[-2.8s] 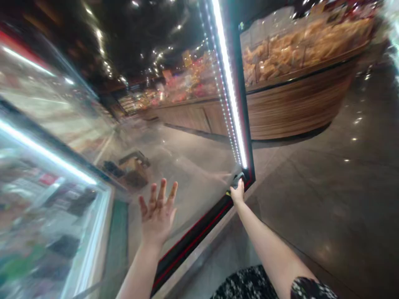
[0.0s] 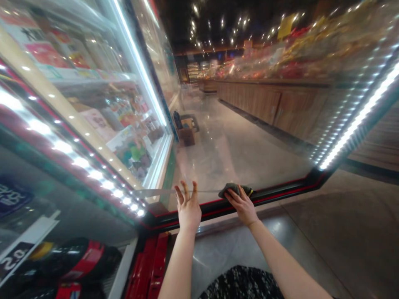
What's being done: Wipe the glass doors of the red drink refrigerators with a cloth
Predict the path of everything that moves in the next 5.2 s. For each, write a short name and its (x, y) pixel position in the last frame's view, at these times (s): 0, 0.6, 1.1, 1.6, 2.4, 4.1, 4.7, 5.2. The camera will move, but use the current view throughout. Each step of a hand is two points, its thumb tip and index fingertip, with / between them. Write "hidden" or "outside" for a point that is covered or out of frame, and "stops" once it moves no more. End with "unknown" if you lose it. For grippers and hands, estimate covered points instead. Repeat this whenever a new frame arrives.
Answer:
dark gray cloth with yellow trim: (235, 191) (234, 177) (215, 180) (205, 191) (198, 203) (260, 182) (276, 171) (289, 163)
red-framed glass Coca-Cola fridge door: (212, 100) (216, 96) (221, 96) (224, 107) (227, 110) (220, 104) (224, 94) (224, 92)
left hand: (191, 202)/(194, 182) (188, 206)/(185, 186) (186, 217)/(178, 199) (179, 229)/(168, 212) (186, 235)/(178, 219) (222, 209)/(234, 192) (221, 207)/(233, 192) (221, 205)/(227, 188)
right hand: (235, 201)/(222, 194) (235, 189)/(223, 179) (212, 191)/(199, 189) (201, 203)/(189, 202) (190, 217)/(182, 217) (252, 187)/(263, 175) unknown

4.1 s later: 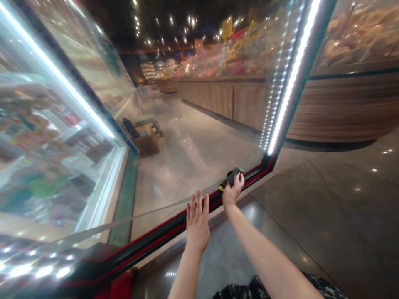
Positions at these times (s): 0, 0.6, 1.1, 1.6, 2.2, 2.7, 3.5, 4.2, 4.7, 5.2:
dark gray cloth with yellow trim: (231, 178) (243, 164) (252, 154) (245, 163) (229, 180) (238, 166) (241, 175) (211, 205) (232, 185) (251, 154)
red-framed glass Coca-Cola fridge door: (175, 108) (177, 97) (177, 95) (177, 95) (173, 105) (175, 103) (179, 107) (181, 108) (181, 107) (179, 101)
left hand: (200, 217)/(208, 196) (199, 216)/(207, 196) (198, 213)/(201, 194) (201, 214)/(202, 195) (204, 214)/(206, 192) (205, 211)/(205, 191) (200, 209)/(199, 192) (197, 211)/(202, 192) (198, 212)/(203, 191) (200, 211)/(199, 192)

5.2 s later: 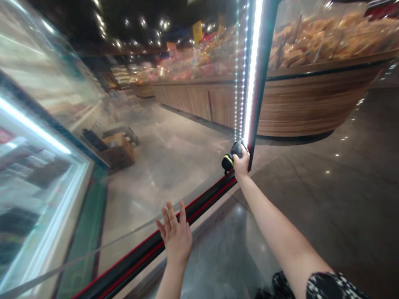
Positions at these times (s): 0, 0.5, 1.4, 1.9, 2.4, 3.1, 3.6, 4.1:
dark gray cloth with yellow trim: (233, 155) (242, 151) (237, 135) (240, 125) (245, 114) (277, 96) (271, 91) (259, 74)
red-framed glass Coca-Cola fridge door: (150, 108) (144, 98) (118, 58) (88, 30) (98, 28) (124, 11) outside outside
left hand: (186, 223)/(182, 203) (199, 217)/(195, 199) (195, 169)/(209, 154) (189, 159)/(205, 144) (189, 151)/(205, 140) (224, 144)/(240, 125) (235, 116)/(254, 90) (230, 102)/(258, 65)
right hand: (234, 156)/(237, 147) (242, 162)/(243, 149) (236, 142)/(241, 130) unknown

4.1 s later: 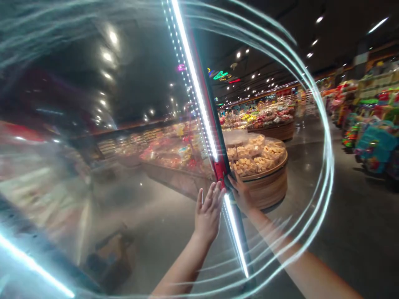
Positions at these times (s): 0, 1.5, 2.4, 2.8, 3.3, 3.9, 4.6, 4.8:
red-framed glass Coca-Cola fridge door: (122, 149) outside hidden hidden hidden hidden hidden hidden
left hand: (218, 208)/(227, 190) (212, 186)/(220, 157) unknown

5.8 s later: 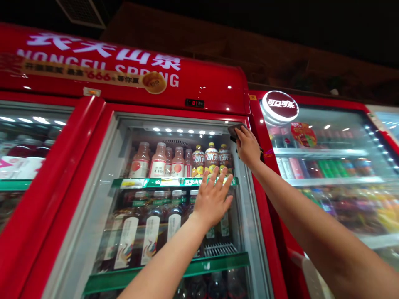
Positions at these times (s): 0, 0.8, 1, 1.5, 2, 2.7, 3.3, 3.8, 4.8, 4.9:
dark gray cloth with yellow trim: (236, 134) (236, 144) (225, 136) (209, 137) (196, 140) (182, 159) (170, 156) (150, 154) (119, 157) (116, 150)
left hand: (232, 197)/(233, 176) (170, 192)/(176, 171) (167, 191)/(172, 170) (165, 192)/(170, 173) (166, 196)/(169, 175) (120, 228)/(128, 202) (120, 234)/(126, 207) (120, 237)/(125, 209) (90, 260)/(106, 229) (78, 266)/(96, 234)
right hand: (235, 140)/(231, 129) (233, 148)/(228, 142) (225, 145)/(221, 137) (211, 146)/(205, 138) (198, 149)/(194, 141) (183, 169)/(175, 162) (167, 165)/(164, 154) (152, 162)/(142, 152) (118, 161)/(111, 158) (116, 153)/(110, 147)

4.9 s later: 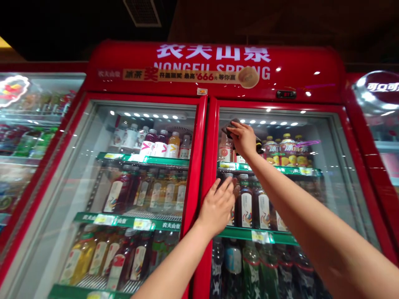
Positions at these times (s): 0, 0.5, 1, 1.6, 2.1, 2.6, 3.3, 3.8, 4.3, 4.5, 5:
dark gray cloth with yellow trim: (232, 131) (222, 130) (217, 139) (213, 148) (221, 150) (223, 156) (267, 144) (286, 141) (313, 138) (307, 147) (326, 153)
left hand: (234, 206)/(238, 189) (229, 206)/(231, 189) (229, 206)/(231, 190) (228, 206)/(228, 189) (229, 207)/(223, 186) (229, 208)/(225, 187) (243, 206)/(241, 183) (279, 198)/(275, 175) (298, 195)/(300, 169) (302, 192)/(304, 170) (310, 195)/(313, 175)
right hand: (233, 134)/(226, 129) (221, 137)/(213, 133) (225, 144)/(212, 138) (218, 157)/(204, 151) (223, 162)/(215, 154) (225, 164)/(217, 158) (266, 156)/(258, 149) (284, 153)/(276, 143) (310, 149)/(302, 139) (311, 156)/(300, 147) (332, 163)/(322, 150)

